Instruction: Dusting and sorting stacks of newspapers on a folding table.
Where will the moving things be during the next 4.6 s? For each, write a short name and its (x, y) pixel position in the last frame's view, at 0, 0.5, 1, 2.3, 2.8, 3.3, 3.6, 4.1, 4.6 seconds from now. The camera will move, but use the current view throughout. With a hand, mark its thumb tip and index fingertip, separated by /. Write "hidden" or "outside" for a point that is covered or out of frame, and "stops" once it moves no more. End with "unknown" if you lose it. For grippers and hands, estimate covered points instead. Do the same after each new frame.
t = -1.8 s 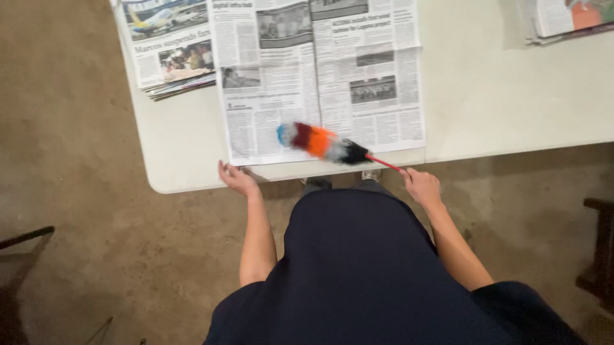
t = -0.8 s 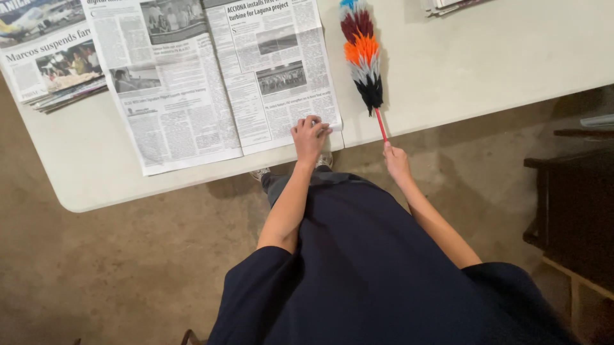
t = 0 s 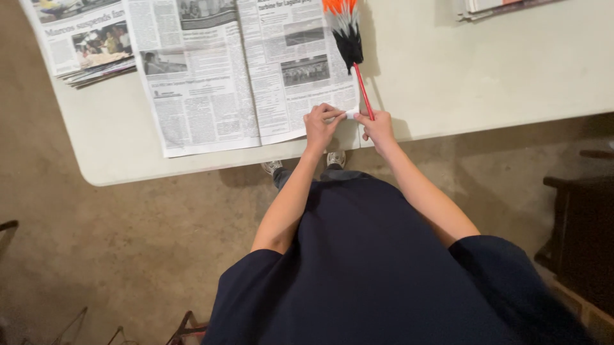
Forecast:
multicolored feather duster with red handle: (344, 21) (368, 15) (385, 13) (188, 135) (204, 4) (285, 20) (384, 82) (345, 97) (419, 88)
Manila Standard newspaper: (247, 53) (249, 54) (265, 55) (278, 55) (276, 51) (284, 56) (273, 52) (258, 50) (258, 50)
left hand: (344, 116)/(343, 113) (321, 99)/(319, 98) (198, 121)/(194, 115) (181, 142)/(181, 139) (183, 142)/(184, 144) (180, 141)/(182, 142) (172, 142)/(172, 143) (264, 123)/(261, 119) (336, 136)/(336, 116)
right hand: (355, 114)/(355, 113) (354, 113)/(360, 120) (387, 117)/(380, 137) (264, 154)/(274, 155) (256, 79)/(264, 100) (324, 104)/(330, 113) (370, 162)/(370, 167) (383, 161)/(385, 167) (416, 166)/(409, 183)

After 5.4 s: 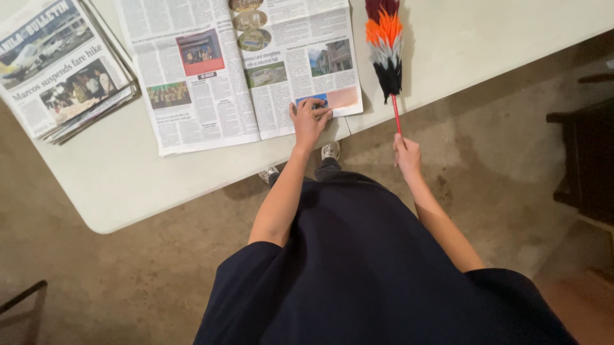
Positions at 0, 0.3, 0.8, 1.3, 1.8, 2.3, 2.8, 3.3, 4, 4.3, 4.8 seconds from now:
multicolored feather duster with red handle: (386, 50) (375, 17) (365, 9) (340, 59) (348, 55) (249, 79) (287, 0) outside (301, 117) (410, 33) (392, 37)
Manila Standard newspaper: (240, 56) (243, 55) (242, 54) (258, 48) (252, 51) (263, 59) (269, 43) (255, 48) (227, 52) (227, 52) (236, 52)
left hand: (331, 114)/(329, 112) (330, 114)/(328, 111) (297, 91)/(300, 93) (203, 129)/(198, 122) (169, 149)/(176, 147) (185, 151)/(194, 155) (200, 146)/(208, 152) (192, 154)/(201, 158) (176, 139)/(173, 143) (303, 124)/(296, 118) (320, 101)/(320, 100)
right hand: (397, 135)/(395, 151) (368, 112)/(366, 114) (364, 108)/(367, 111) (378, 135)/(382, 150) (345, 136)/(342, 152) (304, 138)/(311, 145) (302, 89)/(305, 102) (305, 70)/(307, 85) (368, 149)/(376, 155) (415, 122)/(411, 139) (410, 127)/(407, 141)

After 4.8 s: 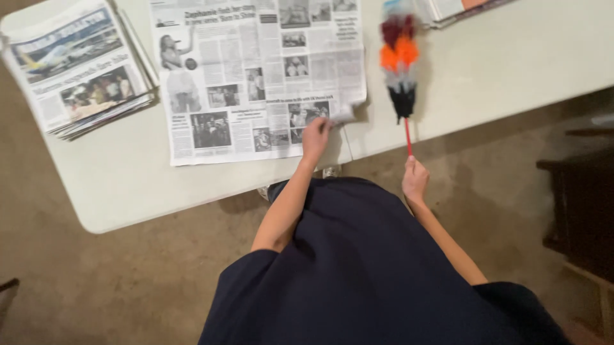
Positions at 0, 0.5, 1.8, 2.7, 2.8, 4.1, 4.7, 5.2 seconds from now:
multicolored feather duster with red handle: (401, 75) (374, 37) (313, 7) (292, 101) (314, 69) (319, 81) stops
Manila Standard newspaper: (261, 72) (238, 87) (225, 84) (214, 84) (214, 85) (190, 113) (219, 95) (213, 101)
left hand: (330, 124)/(330, 123) (222, 128)/(227, 131) (197, 165)/(188, 162) (207, 163)/(193, 157) (209, 166)/(194, 159) (154, 171)/(161, 166) (216, 170)/(201, 146) (209, 145)/(210, 120)
right hand: (412, 155)/(408, 168) (376, 129)/(372, 145) (315, 83)/(319, 96) (354, 144)/(358, 146) (358, 135)/(361, 138) (247, 114)/(234, 111) (285, 121)/(306, 101) (258, 148)/(255, 137)

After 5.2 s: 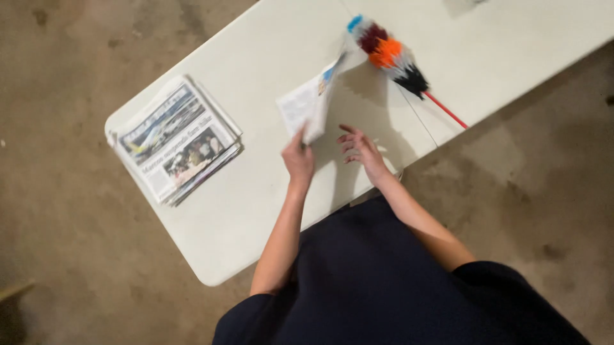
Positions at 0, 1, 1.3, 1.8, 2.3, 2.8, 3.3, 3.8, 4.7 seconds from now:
Manila Standard newspaper: (312, 101) outside outside outside stops
Manila Bulletin newspaper with airplane photo: (175, 142) (175, 142) (175, 142) (175, 142) (175, 142) (190, 121) (205, 130) (313, 100) (420, 46)
left hand: (307, 147)/(305, 122) (458, 26)/(440, 13) (463, 32)/(443, 1) (448, 32)/(444, 17) (290, 112)/(287, 107) (211, 145)/(191, 129) (234, 159)/(232, 155) (283, 135)/(285, 135) (373, 77)/(361, 91)
right hand: (357, 137)/(347, 130) outside outside outside (379, 31)/(375, 17) (238, 122)/(238, 116) (258, 112)/(256, 110) (378, 101)/(374, 100) (423, 32)/(419, 42)

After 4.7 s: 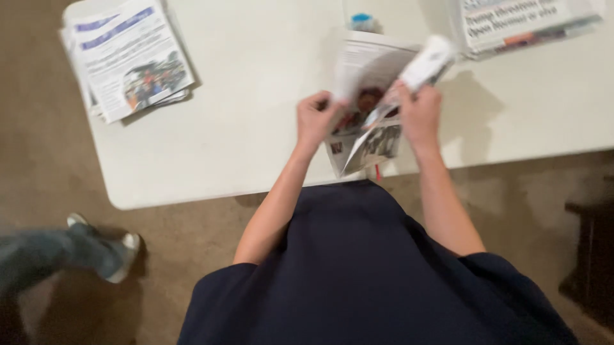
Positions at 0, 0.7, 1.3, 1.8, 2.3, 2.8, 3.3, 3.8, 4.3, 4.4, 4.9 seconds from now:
multicolored feather duster with red handle: (362, 23) (372, 60) (379, 84) (396, 90) (325, 81) (275, 100) (345, 35) (310, 157) (344, 90) (365, 44) (410, 23)
Manila Bulletin newspaper with airplane photo: (379, 101) (289, 67) (226, 104) (281, 72) (276, 82) stops
left hand: (345, 103)/(329, 112) (279, 125)/(275, 107) (243, 64)/(231, 37) (243, 59)/(225, 38) (283, 144)/(255, 110) (279, 157)/(257, 123) (268, 150)/(251, 124) (268, 148)/(233, 122) (296, 144)/(289, 135) (312, 149)/(309, 143) (346, 164)/(342, 140)
right hand: (402, 82)/(396, 90) (311, 58)/(313, 51) (375, 145)/(390, 133) (393, 151)/(395, 153) (358, 152)/(355, 137) (331, 126)/(337, 130) (339, 106)/(342, 122) (367, 179)/(375, 182) (390, 137)/(394, 143) (384, 117)/(387, 117) (407, 104)/(401, 116)

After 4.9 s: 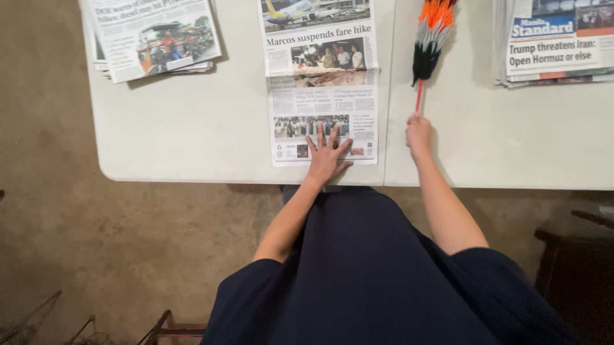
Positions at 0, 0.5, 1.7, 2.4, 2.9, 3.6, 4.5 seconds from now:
multicolored feather duster with red handle: (431, 36) (463, 75) (278, 130) (237, 147) (301, 5) (317, 19) (445, 114)
Manila Bulletin newspaper with airplane photo: (321, 75) (344, 75) (279, 75) (278, 72) (273, 68) (279, 73) (274, 78)
left hand: (352, 164)/(351, 140) (343, 137)/(344, 136) (194, 145)/(202, 142) (204, 151)/(208, 150) (195, 151)/(207, 155) (187, 148)/(204, 156) (327, 145)/(327, 131)
right hand: (416, 114)/(408, 124) (440, 149)/(428, 160) (338, 158)/(345, 161) (301, 162)/(309, 163) (298, 82)/(302, 95) (319, 95)/(323, 105) (425, 182)/(417, 189)

